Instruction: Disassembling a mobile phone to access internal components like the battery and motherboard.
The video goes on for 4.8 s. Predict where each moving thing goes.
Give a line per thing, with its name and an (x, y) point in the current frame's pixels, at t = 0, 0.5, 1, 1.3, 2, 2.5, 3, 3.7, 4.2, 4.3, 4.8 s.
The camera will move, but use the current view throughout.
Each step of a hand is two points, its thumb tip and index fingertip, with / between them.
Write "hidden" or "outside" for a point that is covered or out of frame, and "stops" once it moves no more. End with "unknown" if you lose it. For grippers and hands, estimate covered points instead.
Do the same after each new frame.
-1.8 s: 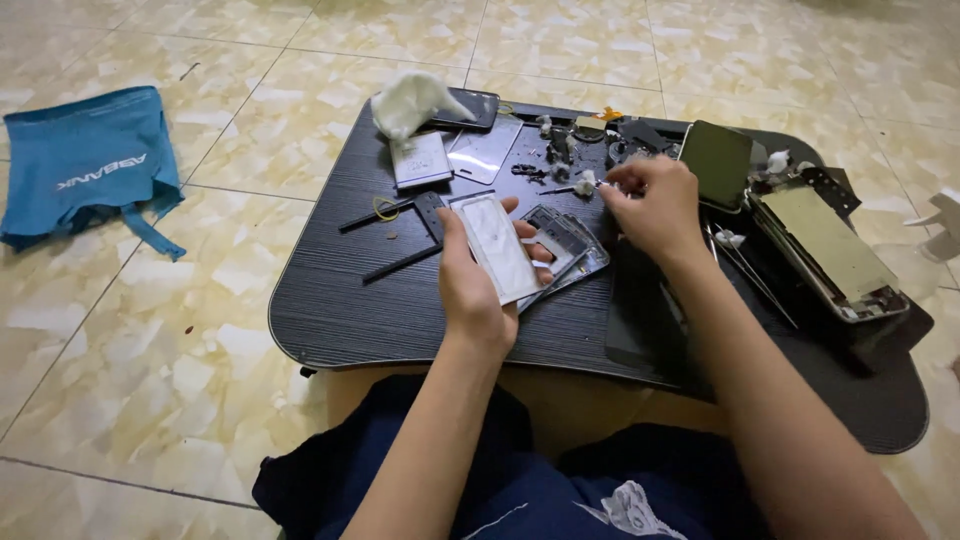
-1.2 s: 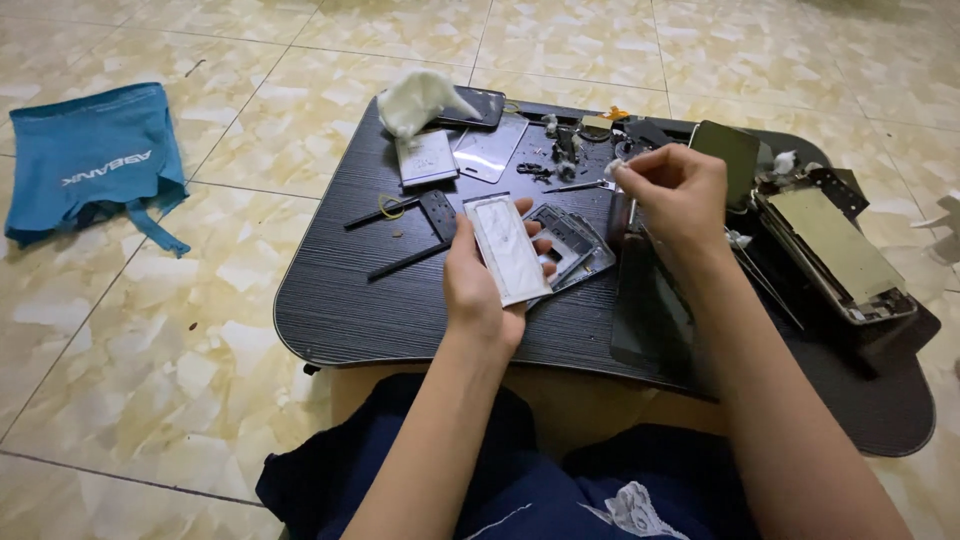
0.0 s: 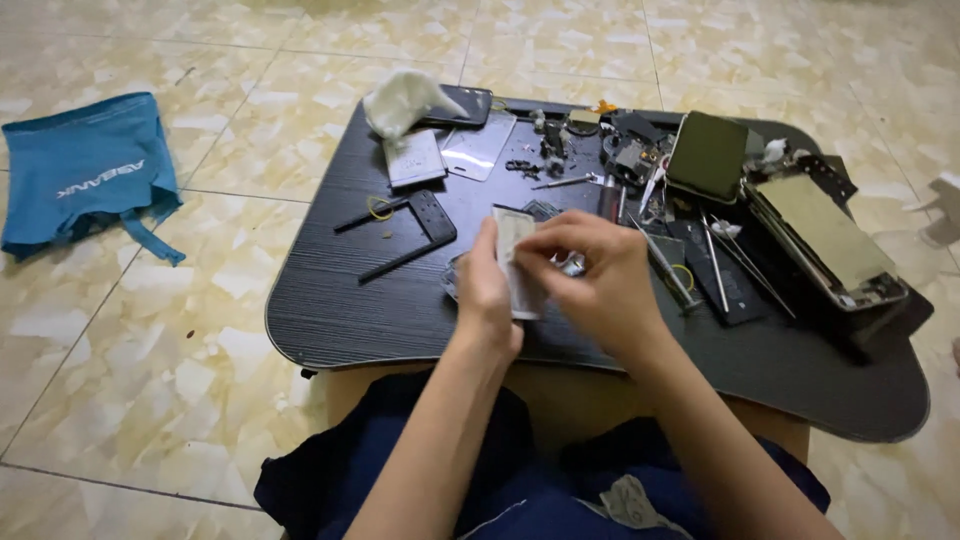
silver phone battery: (519, 262) (538, 263) (553, 265) (556, 260) (531, 262) (544, 267) (533, 251) (503, 236) (498, 232) (510, 241) (508, 244)
small white cotton wad: hidden (522, 221) (536, 211) (551, 208) (548, 228) (558, 224) hidden hidden hidden hidden hidden
left hand: (498, 216)/(532, 230) (525, 212)/(551, 230) (540, 207)/(561, 226) (540, 204)/(562, 227) (508, 207)/(552, 230) (535, 203)/(556, 231) (515, 201)/(547, 221) (473, 210)/(520, 204) (479, 192)/(517, 207) (490, 189)/(527, 206) (479, 208)/(529, 199)
right hand: (519, 256)/(518, 249) (530, 225)/(524, 218) (546, 216)/(541, 204) (560, 210)/(558, 200) (551, 235)/(546, 227) (561, 227)/(561, 221) (533, 233)/(528, 229) (492, 282)/(493, 275) (499, 282)/(499, 280) (500, 247)/(500, 247) (516, 264)/(514, 262)

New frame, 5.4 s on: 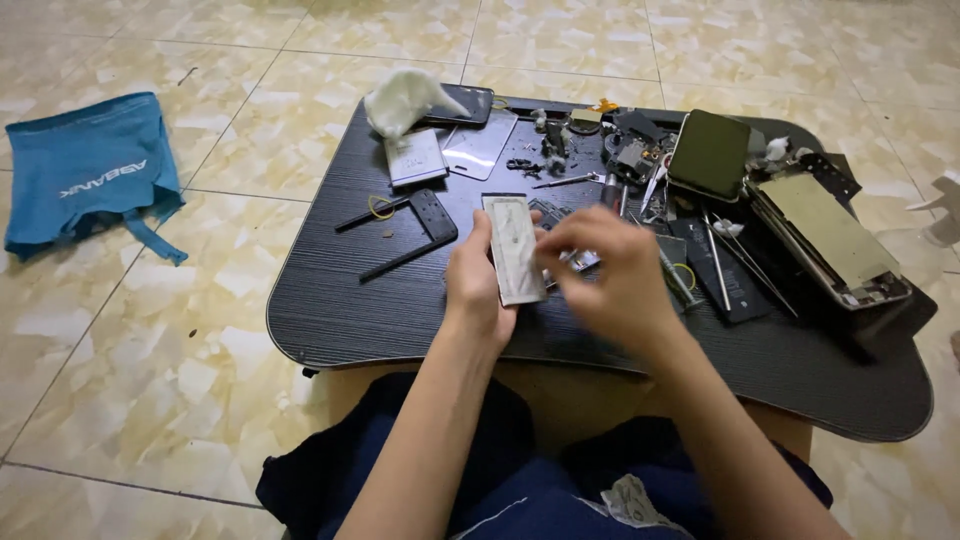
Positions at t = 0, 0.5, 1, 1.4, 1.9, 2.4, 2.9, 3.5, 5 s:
silver phone battery: (514, 251) (510, 249) (532, 259) (547, 275) (525, 275) (516, 254) (491, 248) (536, 269) (334, 255)
small white cotton wad: hidden (528, 271) hidden hidden hidden hidden (585, 235) hidden hidden
left hand: (475, 214)/(526, 210) (474, 207)/(523, 210) (509, 213)/(543, 229) (527, 207)/(561, 234) (474, 214)/(544, 236) (481, 209)/(532, 217) (441, 203)/(536, 206) (482, 209)/(555, 190) (270, 213)/(324, 191)
right hand: (536, 256)/(536, 257) (534, 268)/(530, 262) (549, 237)/(542, 239) (539, 208)/(535, 206) (515, 237)/(510, 238) (535, 261)/(532, 267) (584, 241)/(587, 227) (530, 217)/(531, 220) (507, 207)/(514, 203)

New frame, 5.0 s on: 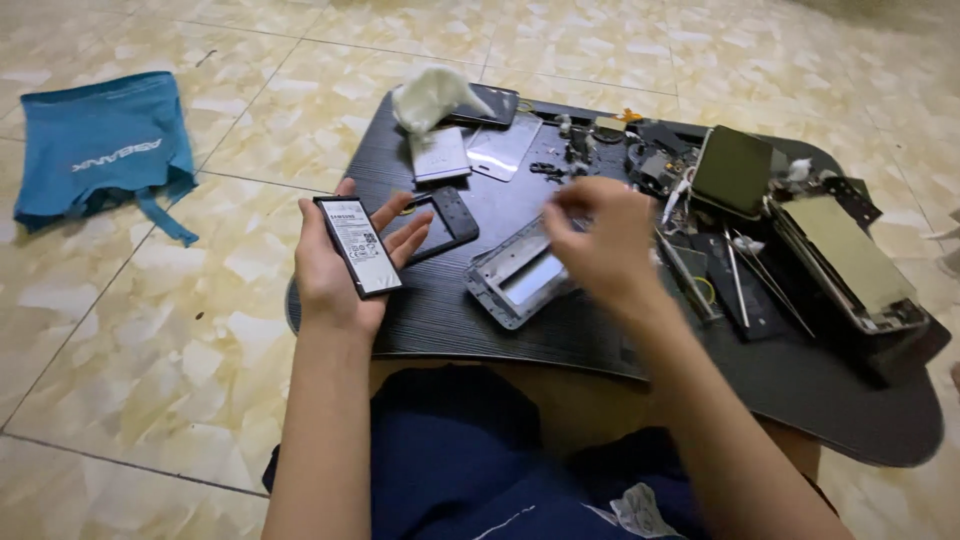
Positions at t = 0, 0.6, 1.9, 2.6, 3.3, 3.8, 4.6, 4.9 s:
silver phone battery: (358, 246) (327, 245) (404, 250) (508, 258) (517, 259) (530, 291) (534, 305) (536, 306)
small white cotton wad: hidden (648, 261) hidden (543, 234) (553, 236) (566, 236) hidden hidden
black plastic phone midframe: (429, 224) (434, 206) (487, 164) stops
left hand: (301, 200)/(352, 182) (259, 201)/(319, 181) (361, 209)/(406, 192) (468, 208)/(513, 191) (485, 201)/(537, 217) (534, 228)/(564, 261) (551, 248)/(572, 264) (547, 245)/(567, 253)
right hand: (534, 210)/(541, 207) (452, 214)/(486, 231) (609, 240)/(605, 230) (554, 249)/(547, 238) (556, 244)/(560, 245) (570, 253)/(564, 239) (570, 248)/(570, 276) (575, 245)/(575, 281)

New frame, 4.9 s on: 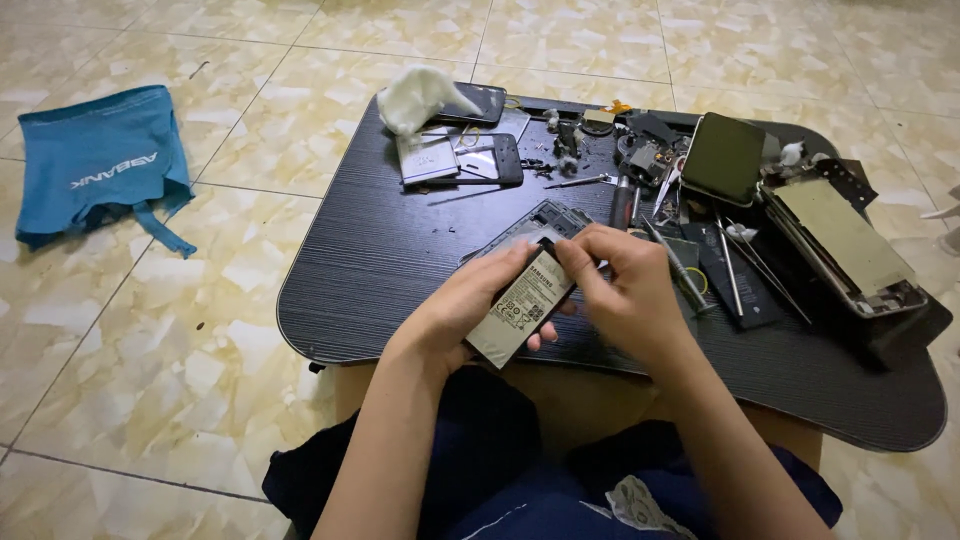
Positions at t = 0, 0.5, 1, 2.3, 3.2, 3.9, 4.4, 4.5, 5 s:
silver phone battery: (521, 305) (524, 306) (521, 308) (508, 287) (396, 244) stops
small white cotton wad: hidden hidden hidden (561, 251) (616, 247) (619, 249) (622, 248) (623, 248) (615, 244)
phone chassis with blue motherboard: (533, 233) (533, 233) (533, 233) (533, 233) (533, 233) (578, 249) (533, 198) (542, 211) (530, 232)
left hand: (531, 242)/(554, 249) (532, 243)/(565, 253) (526, 248)/(568, 252) (500, 221)/(541, 248) (437, 232)/(422, 206) (555, 292)/(519, 208) (460, 172)/(507, 159) (466, 192)/(513, 172) (473, 214)/(513, 185)
right hand: (560, 241)/(561, 277) (567, 233)/(547, 270) (568, 239)/(546, 262) (562, 258)/(575, 257) (616, 256)/(621, 257) (616, 261)/(624, 263) (620, 257)/(626, 258) (619, 257)/(626, 259) (615, 250)/(623, 252)

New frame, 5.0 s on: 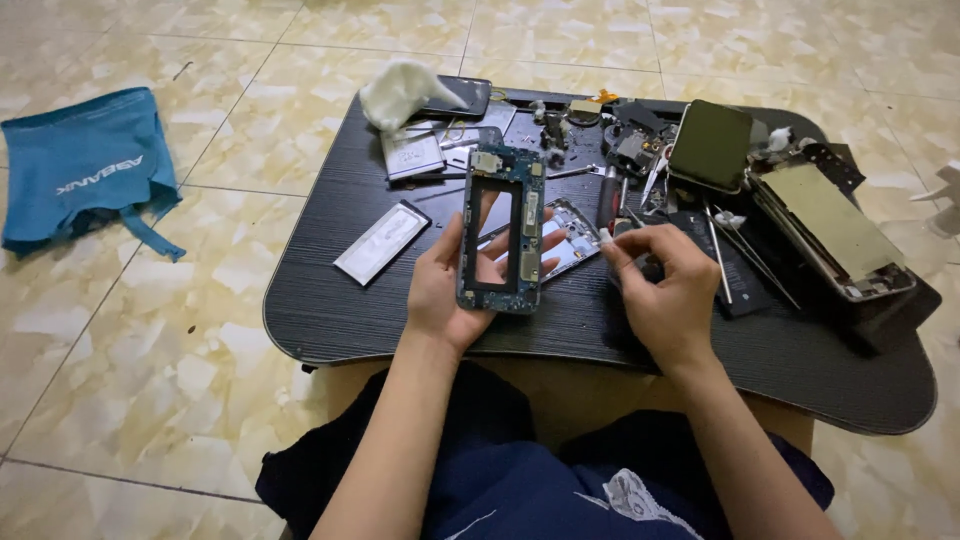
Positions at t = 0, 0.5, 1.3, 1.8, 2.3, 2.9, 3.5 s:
small white cotton wad: (605, 237) (528, 202) (553, 203) (511, 175) hidden hidden hidden
left hand: (459, 210)/(499, 179) (465, 212)/(500, 184) (475, 207)/(511, 190) (478, 213)/(511, 209) (479, 217)/(511, 216) (464, 211)/(497, 216) (472, 211)/(505, 211)
right hand: (605, 242)/(612, 245) (539, 191)/(533, 189) (565, 202)/(562, 199) (521, 179)/(518, 183) (506, 205)/(501, 213) (501, 248)/(488, 258) (501, 235)/(491, 238)

